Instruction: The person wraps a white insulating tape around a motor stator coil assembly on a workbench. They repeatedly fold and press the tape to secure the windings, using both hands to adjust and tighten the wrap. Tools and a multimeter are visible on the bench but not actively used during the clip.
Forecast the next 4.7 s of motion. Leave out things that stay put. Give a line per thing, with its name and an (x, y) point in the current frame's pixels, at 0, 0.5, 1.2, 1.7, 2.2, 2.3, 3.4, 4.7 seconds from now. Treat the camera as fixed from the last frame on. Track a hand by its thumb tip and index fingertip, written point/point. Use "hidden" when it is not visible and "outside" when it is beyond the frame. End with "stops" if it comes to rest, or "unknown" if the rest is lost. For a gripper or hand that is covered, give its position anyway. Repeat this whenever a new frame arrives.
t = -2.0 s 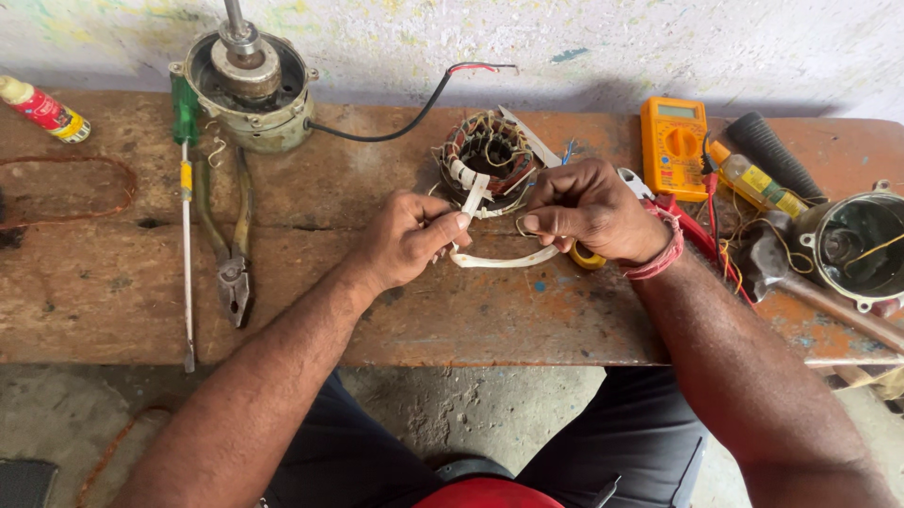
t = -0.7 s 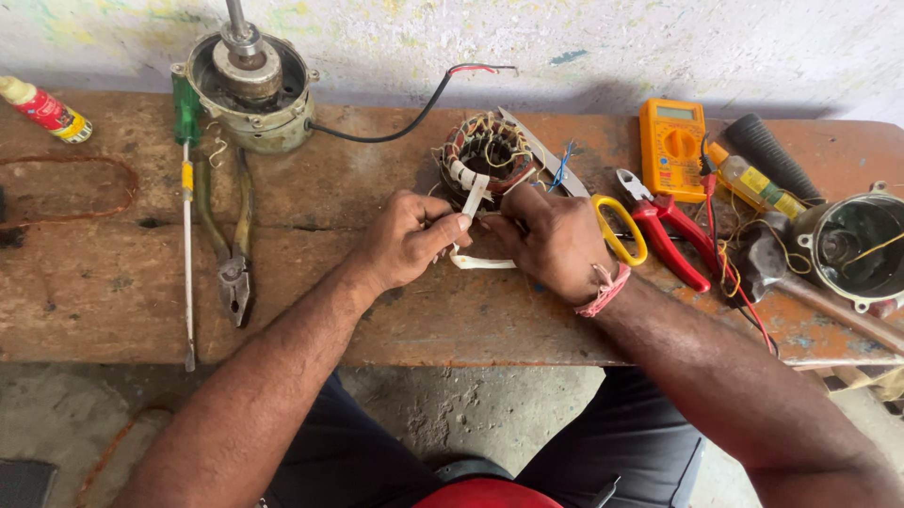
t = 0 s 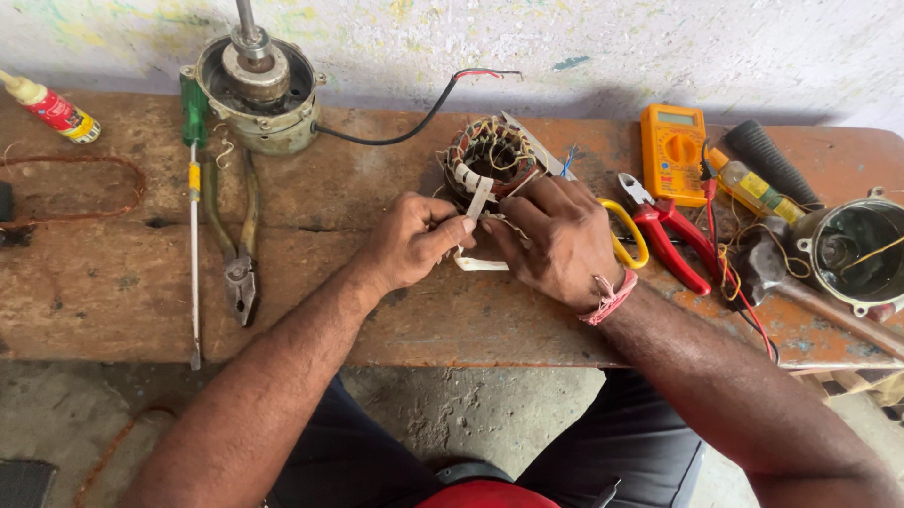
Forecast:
white cloth insulating tape: (472, 262) (482, 264) (482, 266) (486, 267) (486, 215) (479, 201) (487, 205) (484, 212)
left hand: (470, 225)/(467, 244) (470, 226)/(465, 244) (470, 227)/(466, 245) (471, 228)/(467, 245) (478, 254)/(469, 253) (477, 254)/(468, 249) (481, 183)/(489, 162) (495, 201)/(487, 179)
right hand: (493, 228)/(503, 213) (517, 170)/(496, 154) (504, 177)/(498, 176) (503, 179)/(499, 181) (668, 16)/(681, 11) (641, 45)/(651, 22) (507, 175)/(509, 168) (538, 165)/(520, 155)

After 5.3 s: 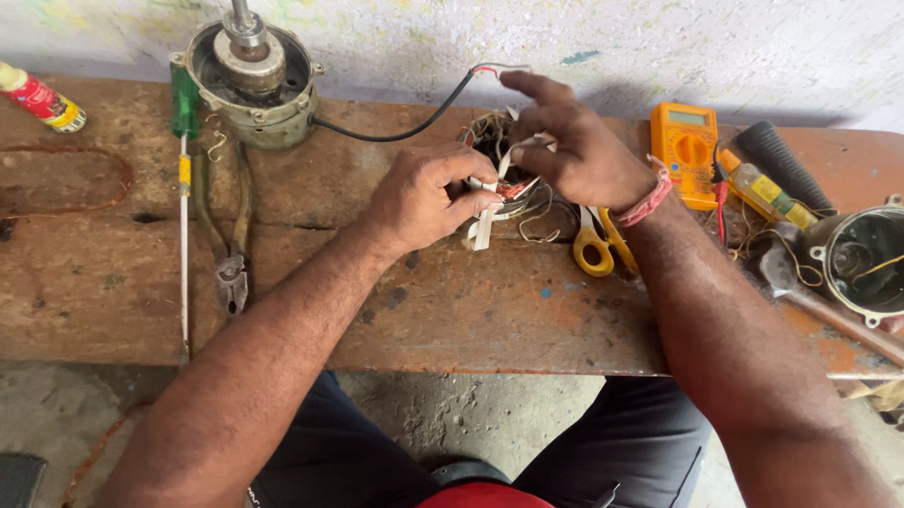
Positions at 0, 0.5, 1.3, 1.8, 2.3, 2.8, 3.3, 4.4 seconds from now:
white cloth insulating tape: (487, 214) (496, 202) (502, 166) (539, 132) (533, 174) (507, 201) (531, 143) (519, 138)
left hand: (497, 200)/(490, 180) (498, 200)/(491, 179) (497, 202)/(488, 181) (497, 204)/(488, 183) (504, 204)/(508, 163) (551, 322)/(568, 306) (492, 236)/(491, 174) (499, 233)/(504, 144)
right hand: (526, 155)/(524, 153) (554, 132)/(553, 115) (505, 150)/(513, 130) (569, 46)/(599, 56) (575, 160)/(585, 172) (522, 227)/(557, 241) (571, 94)/(545, 122) (513, 54)/(515, 98)

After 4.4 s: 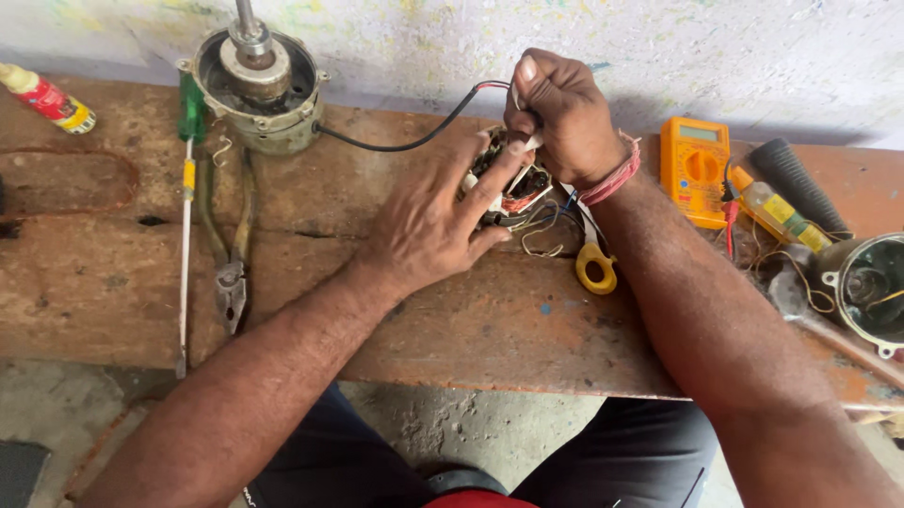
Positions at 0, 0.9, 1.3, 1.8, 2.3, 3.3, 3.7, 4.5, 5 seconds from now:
white cloth insulating tape: (528, 144) (526, 145) (524, 141) (524, 148) (522, 150) (525, 145) (529, 150) (525, 170) (519, 212)
left hand: (505, 241)/(513, 151) (510, 235)/(506, 159) (504, 231)/(501, 170) (494, 209)/(505, 186) (492, 206)/(502, 187) (511, 245)/(503, 180) (494, 233)/(501, 192) (501, 218)/(495, 186) (501, 210)/(507, 175)
right hand: (525, 57)/(526, 102) (538, 46)/(536, 94) (541, 43)/(536, 87) (541, 45)/(537, 90) (540, 43)/(536, 87) (542, 43)/(538, 86) (548, 54)/(544, 97) (551, 107)/(542, 146) (543, 254)/(539, 260)

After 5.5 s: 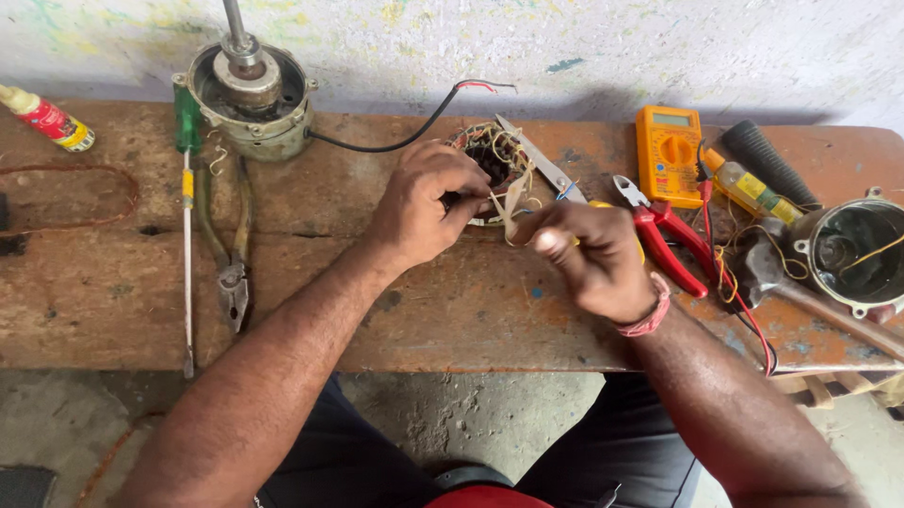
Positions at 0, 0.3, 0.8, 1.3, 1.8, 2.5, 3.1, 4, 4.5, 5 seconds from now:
white cloth insulating tape: (508, 212) (503, 211) (523, 251) (587, 182) (500, 292) (474, 310) (481, 290) (496, 276) (475, 276) (469, 264)
left hand: (483, 202)/(482, 194) (483, 199)/(479, 191) (505, 240)/(524, 194) (481, 242)/(488, 240) (464, 270)/(466, 257) (451, 260)/(449, 242) (454, 261)/(453, 239) (479, 260)/(471, 254) (486, 253)/(482, 235) (487, 248)/(481, 238)
right hand: (531, 238)/(533, 248) (504, 262)/(510, 257) (527, 277)/(551, 264) (736, 67)/(716, 108) (567, 188)/(561, 173) (514, 232)/(512, 210) (503, 316)/(503, 250) (590, 267)/(573, 232) (505, 252)/(518, 185) (486, 261)/(492, 185)

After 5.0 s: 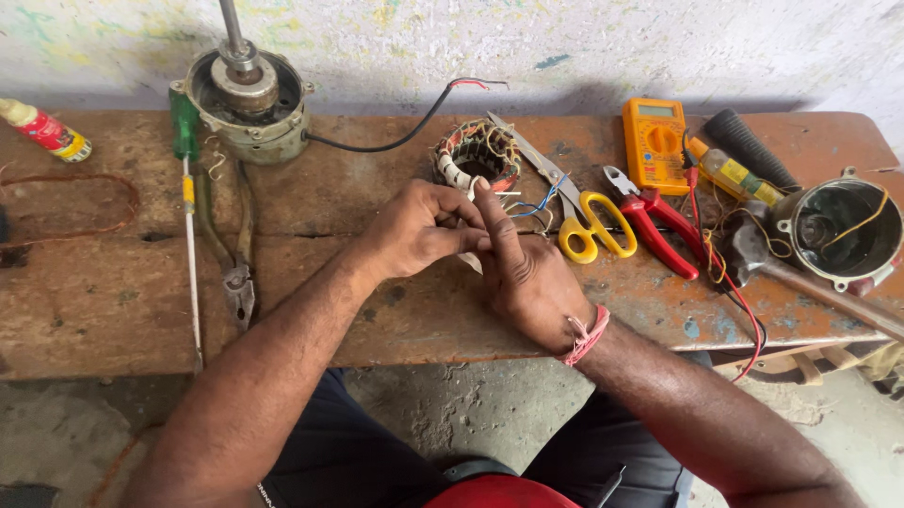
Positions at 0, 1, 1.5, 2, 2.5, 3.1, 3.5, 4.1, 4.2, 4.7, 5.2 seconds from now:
white cloth insulating tape: (470, 260) (461, 243) (467, 249) (472, 249) (460, 258) (458, 262) (471, 260) (478, 250) (476, 233) (460, 176) (536, 207)
left hand: (487, 244)/(480, 235) (452, 198)/(443, 205) (451, 205)/(437, 201) (458, 203)/(448, 203) (460, 220)/(450, 215) (473, 221)/(447, 233) (472, 225)/(457, 228) (473, 227)/(457, 225) (470, 216)/(460, 207) (470, 198)/(446, 197) (550, 252)/(525, 240)
right hand: (487, 256)/(490, 181) (507, 281)/(527, 295) (514, 256)/(525, 263) (510, 236)/(518, 248) (473, 233)/(489, 214) (500, 273)/(468, 211) (510, 169)/(486, 147) (493, 147)/(500, 150) (517, 118)/(526, 122) (516, 176)/(504, 154) (497, 180)/(499, 176)

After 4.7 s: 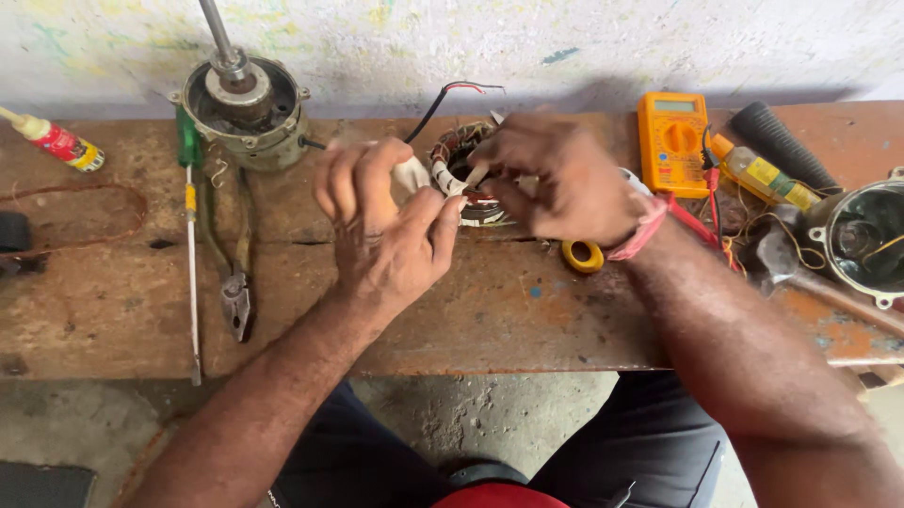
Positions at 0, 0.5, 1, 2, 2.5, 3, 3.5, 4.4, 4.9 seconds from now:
white cloth insulating tape: (445, 183) (524, 215) (528, 190) (526, 202) (493, 229) (494, 230) (489, 236) (481, 189) (489, 223)
left hand: (456, 206)/(431, 207) (536, 266)/(510, 252) (463, 163)/(473, 155) (470, 170)/(475, 159) (470, 165)/(461, 163) (466, 170)/(469, 165) (472, 193)/(467, 182) (469, 164)/(481, 147) (462, 191)/(475, 183)
right hand: (505, 181)/(490, 159) (487, 185)/(487, 181) (493, 155)/(492, 146) (496, 147)/(490, 135) (478, 178)/(489, 165) (491, 171)/(499, 163) (483, 195)/(489, 177) (523, 162)/(508, 181) (527, 192)/(505, 204)

